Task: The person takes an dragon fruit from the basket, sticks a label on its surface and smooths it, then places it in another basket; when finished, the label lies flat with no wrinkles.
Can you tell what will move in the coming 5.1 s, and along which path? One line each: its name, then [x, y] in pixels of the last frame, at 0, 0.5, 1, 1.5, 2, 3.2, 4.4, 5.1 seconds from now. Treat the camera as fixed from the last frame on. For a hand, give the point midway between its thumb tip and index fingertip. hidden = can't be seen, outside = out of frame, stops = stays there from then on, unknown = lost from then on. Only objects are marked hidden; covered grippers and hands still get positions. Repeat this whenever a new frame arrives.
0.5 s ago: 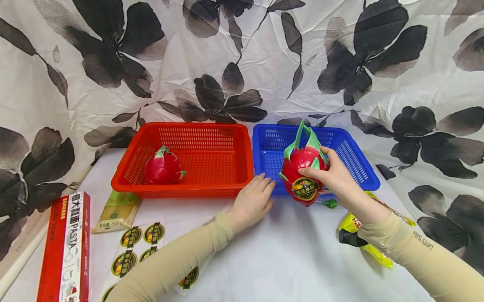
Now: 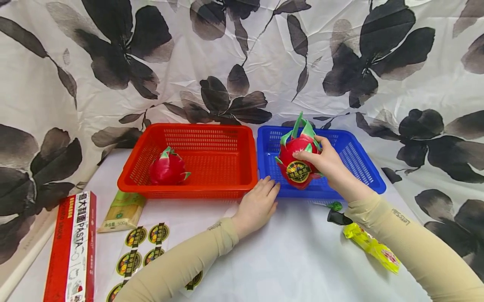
red dragon fruit: [298, 158] [294, 155] [286, 159] [287, 162] [286, 164] stops
right hand: [299, 144] [290, 143] [282, 148] [281, 152] [281, 155] [280, 158] [280, 156] [283, 172]

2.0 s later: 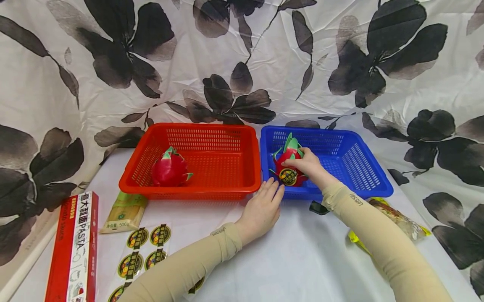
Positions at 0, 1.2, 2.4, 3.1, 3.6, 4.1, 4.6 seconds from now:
left hand: [274, 197] [273, 197] [273, 199] [274, 200] [260, 203] [232, 203] [225, 204]
right hand: [285, 155] [284, 159] [284, 156] [287, 173] [284, 190] [275, 195] [260, 195]

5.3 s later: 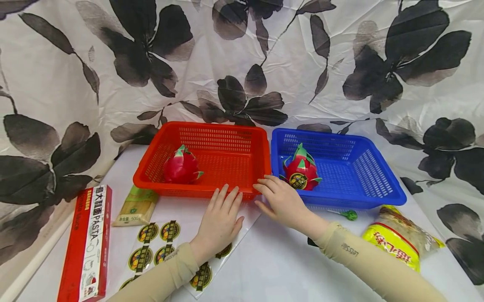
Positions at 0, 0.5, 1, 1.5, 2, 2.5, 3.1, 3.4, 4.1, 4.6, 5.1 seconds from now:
red dragon fruit: [181, 166] [181, 166] [181, 166] [181, 166] [182, 166] [183, 166] [182, 165] [183, 165] [182, 163] [195, 155] [220, 156]
left hand: [234, 205] [234, 204] [233, 203] [219, 181] [191, 156] [178, 155] [177, 159] [179, 164] [176, 158] [186, 152] [210, 154]

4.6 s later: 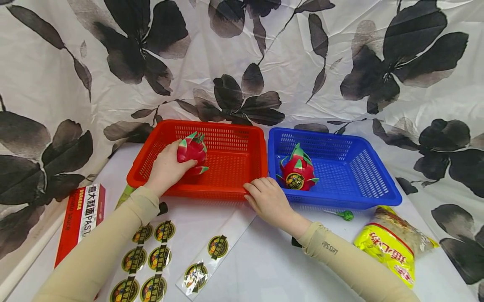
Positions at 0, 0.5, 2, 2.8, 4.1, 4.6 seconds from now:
red dragon fruit: [191, 154] [216, 156] [233, 175] [247, 195] [264, 234] [265, 240]
left hand: [182, 152] [206, 154] [221, 174] [235, 196] [257, 238] [258, 245]
right hand: [237, 191] [238, 193] [255, 174] [264, 183] [278, 217] [279, 223]

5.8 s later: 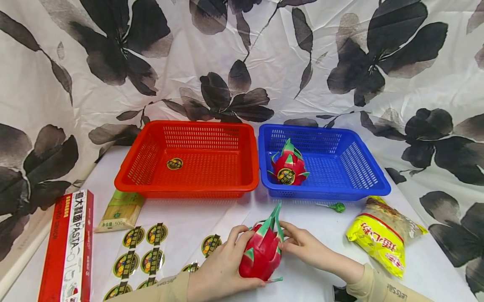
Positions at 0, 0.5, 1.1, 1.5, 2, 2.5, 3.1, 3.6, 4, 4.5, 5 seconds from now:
white label backing strip: [213, 242] [213, 242] [213, 242] [213, 242] [213, 242] [213, 242] [215, 245] [216, 249] [222, 252] [227, 239] [229, 237]
round black and gold label: [212, 245] [212, 245] [212, 245] [212, 245] [212, 245] [212, 245] [212, 245] [215, 252] [221, 259] [225, 245] [229, 241]
left hand: [255, 255] [256, 254] [255, 246] [255, 244] [254, 243] [231, 221] [209, 238] [212, 241] [218, 248] [221, 234] [224, 229]
right hand: [270, 231] [272, 230] [272, 227] [272, 227] [272, 228] [267, 225] [260, 234] [259, 236] [257, 236] [246, 238] [237, 235]

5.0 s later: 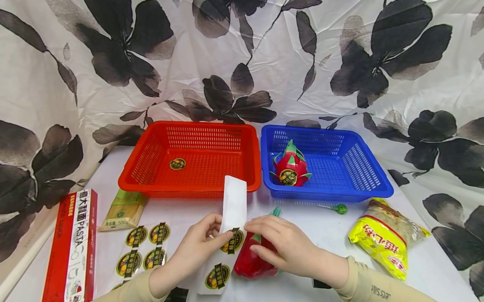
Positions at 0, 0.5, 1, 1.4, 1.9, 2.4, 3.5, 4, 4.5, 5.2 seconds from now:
white label backing strip: [231, 236] [239, 239] [246, 241] [243, 244] [243, 244] [238, 242] [213, 250] [216, 258] stops
round black and gold label: [231, 241] [238, 245] [246, 247] [242, 249] [244, 253] [243, 253] [252, 246] [254, 243] [257, 241] [271, 239]
left hand: [226, 229] [230, 228] [236, 231] [234, 230] [236, 231] [229, 230] [207, 236] [217, 233] [240, 234] [252, 235]
right hand: [239, 235] [241, 232] [242, 233] [245, 237] [244, 238] [247, 241] [256, 236] [258, 233] [261, 234] [276, 232]

